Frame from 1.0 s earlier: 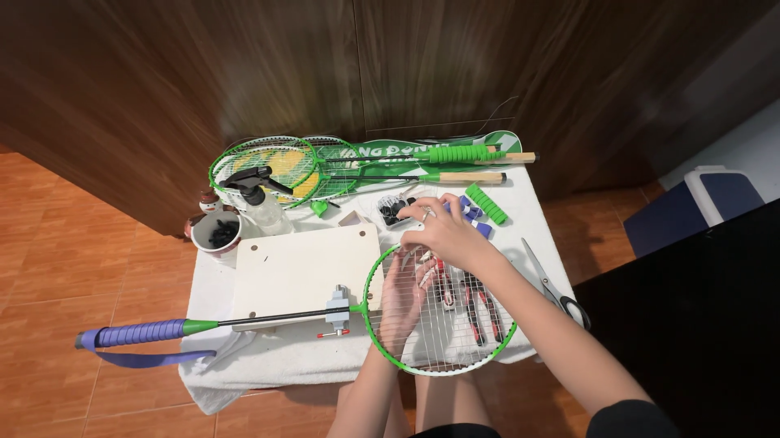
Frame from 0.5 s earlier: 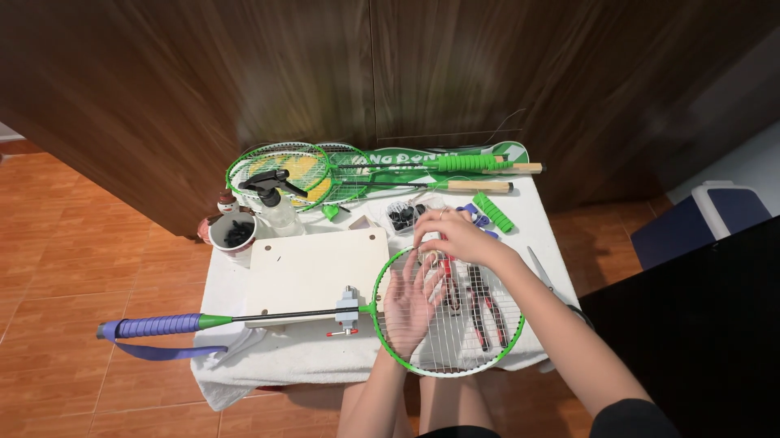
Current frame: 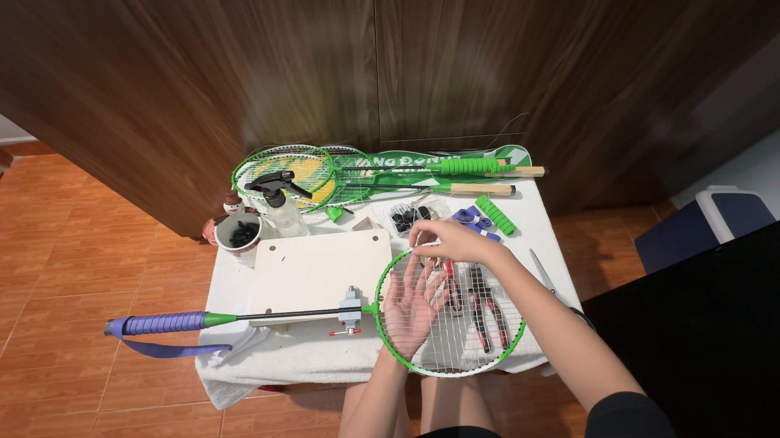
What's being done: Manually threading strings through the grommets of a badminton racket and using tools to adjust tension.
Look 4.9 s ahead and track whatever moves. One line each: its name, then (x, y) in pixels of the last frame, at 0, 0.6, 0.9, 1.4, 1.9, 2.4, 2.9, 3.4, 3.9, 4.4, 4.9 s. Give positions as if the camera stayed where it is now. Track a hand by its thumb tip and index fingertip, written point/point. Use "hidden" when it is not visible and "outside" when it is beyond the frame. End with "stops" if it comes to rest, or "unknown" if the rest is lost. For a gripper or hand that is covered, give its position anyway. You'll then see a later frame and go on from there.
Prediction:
thin white racket string: (413, 249) (416, 242) (418, 248) (416, 254) (418, 263) (416, 264) (413, 266) (407, 273) (402, 272) (405, 276) (406, 284)
left hand: (393, 273)/(417, 255) (393, 277)/(416, 257) (390, 279)/(414, 259) (393, 279)/(414, 260) (393, 278)/(420, 262) (389, 289)/(409, 266) (384, 293)/(407, 271) (385, 293)/(412, 275) (386, 298)/(405, 275) (383, 299)/(407, 280) (383, 299)/(411, 281)
right hand: (416, 253)/(414, 245) (420, 247)/(413, 238) (424, 248)/(420, 246) (423, 252)/(418, 250) (423, 263)/(420, 264) (417, 271)/(422, 264) (418, 272)/(422, 265) (409, 279)/(411, 275) (407, 280)/(407, 271) (411, 282)/(410, 283) (413, 284)/(411, 285)

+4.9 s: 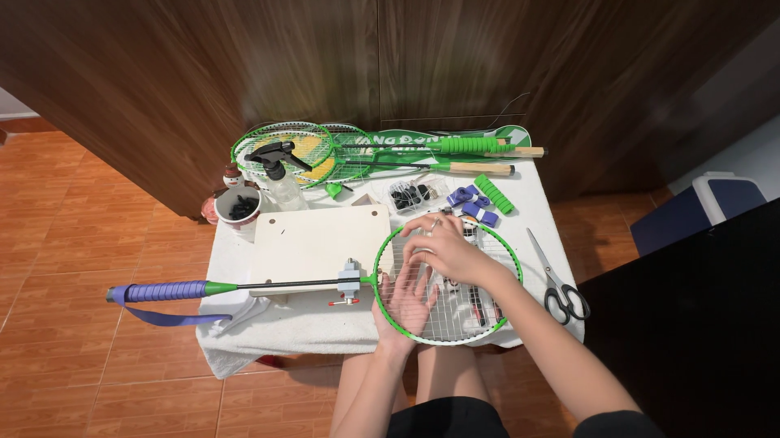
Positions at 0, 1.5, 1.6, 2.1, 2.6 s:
thin white racket string: (406, 260) (404, 261) (405, 261) (400, 269) (396, 278)
left hand: (384, 275)/(411, 259) (370, 280)/(401, 263) (372, 282)/(402, 264) (371, 284)/(404, 268) (364, 283)/(395, 279)
right hand: (413, 259)/(411, 260) (410, 265)/(414, 262) (410, 264)/(411, 262) (401, 275)/(409, 266) (401, 282)/(401, 277)

